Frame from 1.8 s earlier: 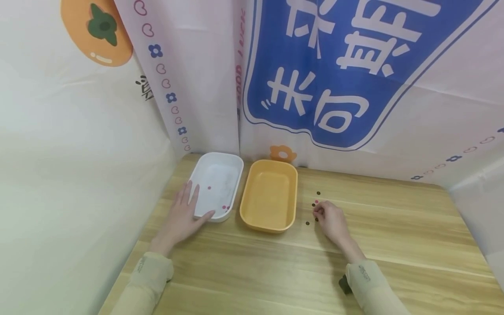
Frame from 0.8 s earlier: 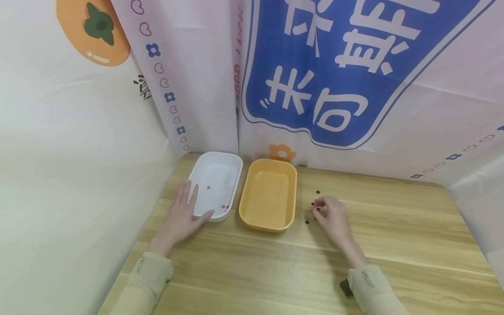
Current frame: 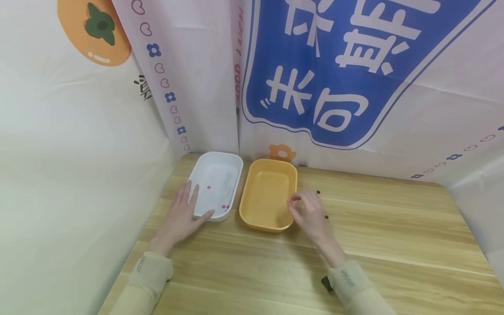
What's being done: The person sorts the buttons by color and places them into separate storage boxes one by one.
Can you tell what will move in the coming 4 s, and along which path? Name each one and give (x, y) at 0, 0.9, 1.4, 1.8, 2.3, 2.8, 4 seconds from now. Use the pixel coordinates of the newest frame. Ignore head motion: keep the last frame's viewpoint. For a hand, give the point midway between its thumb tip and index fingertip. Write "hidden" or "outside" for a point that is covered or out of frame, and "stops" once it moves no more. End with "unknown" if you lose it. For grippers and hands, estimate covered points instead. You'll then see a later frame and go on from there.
pink button: (291, 203) (257, 193) (232, 196) (225, 194) (225, 201) stops
right hand: (284, 200) (250, 189) (224, 194) (216, 194) (240, 188) (284, 187) (309, 197)

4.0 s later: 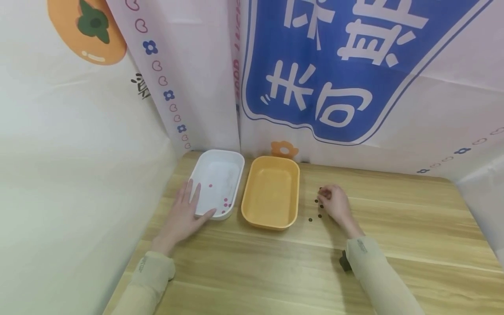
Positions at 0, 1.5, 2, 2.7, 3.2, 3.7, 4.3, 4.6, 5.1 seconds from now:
pink button: (320, 197) (324, 203) (318, 201) (295, 199) (266, 197) (246, 196) (232, 201) (230, 202) (227, 204)
right hand: (312, 194) (316, 201) (308, 202) (285, 199) (257, 198) (237, 199) (223, 200) (221, 199) (240, 198)

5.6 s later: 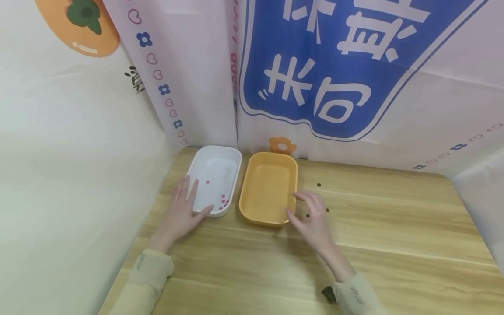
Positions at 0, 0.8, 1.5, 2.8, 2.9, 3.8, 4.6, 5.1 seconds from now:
dark brown button: (308, 215) (308, 215) (311, 216) (320, 204) (320, 204) (289, 197) (282, 219) (282, 219)
right hand: (283, 202) (303, 216) (304, 216) (311, 205) (310, 205) (280, 197) (294, 199) (321, 206)

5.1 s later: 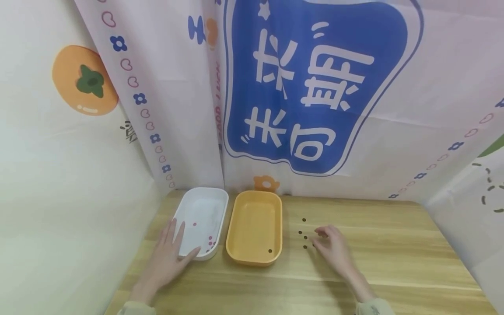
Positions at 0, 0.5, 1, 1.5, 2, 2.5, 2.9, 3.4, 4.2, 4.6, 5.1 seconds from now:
dark brown button: (313, 244) (313, 244) (316, 245) (319, 243) (314, 238) (293, 234) (277, 234) (268, 258) stops
right hand: (305, 236) (307, 244) (308, 244) (310, 243) (304, 239) (284, 236) (267, 235) (267, 231) (294, 226) (301, 230) (299, 238)

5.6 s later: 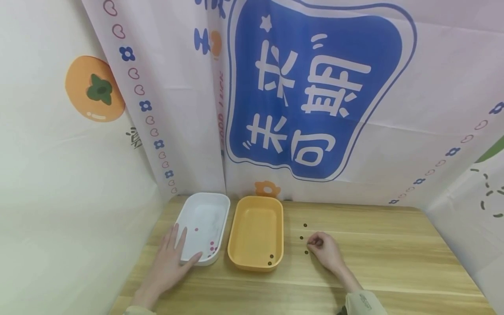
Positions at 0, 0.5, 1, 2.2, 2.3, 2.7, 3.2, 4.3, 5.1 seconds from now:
dark brown button: (308, 242) (308, 243) (306, 240) (311, 238) (311, 238) (312, 237) (308, 232) (260, 249) (260, 249)
right hand: (301, 244) (301, 244) (304, 243) (304, 238) (304, 238) (304, 239) (298, 232) (272, 228) (303, 218)

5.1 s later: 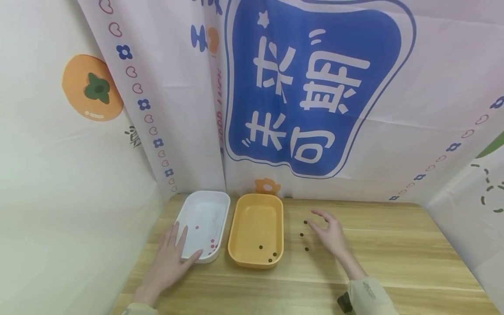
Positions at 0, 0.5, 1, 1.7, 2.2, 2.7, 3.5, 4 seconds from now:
dark brown button: (306, 222) (306, 222) (304, 224) (310, 224) (310, 223) (310, 223) (311, 225) (294, 222)
right hand: (303, 215) (299, 219) (296, 224) (303, 224) (303, 223) (303, 224) (304, 226) (284, 221)

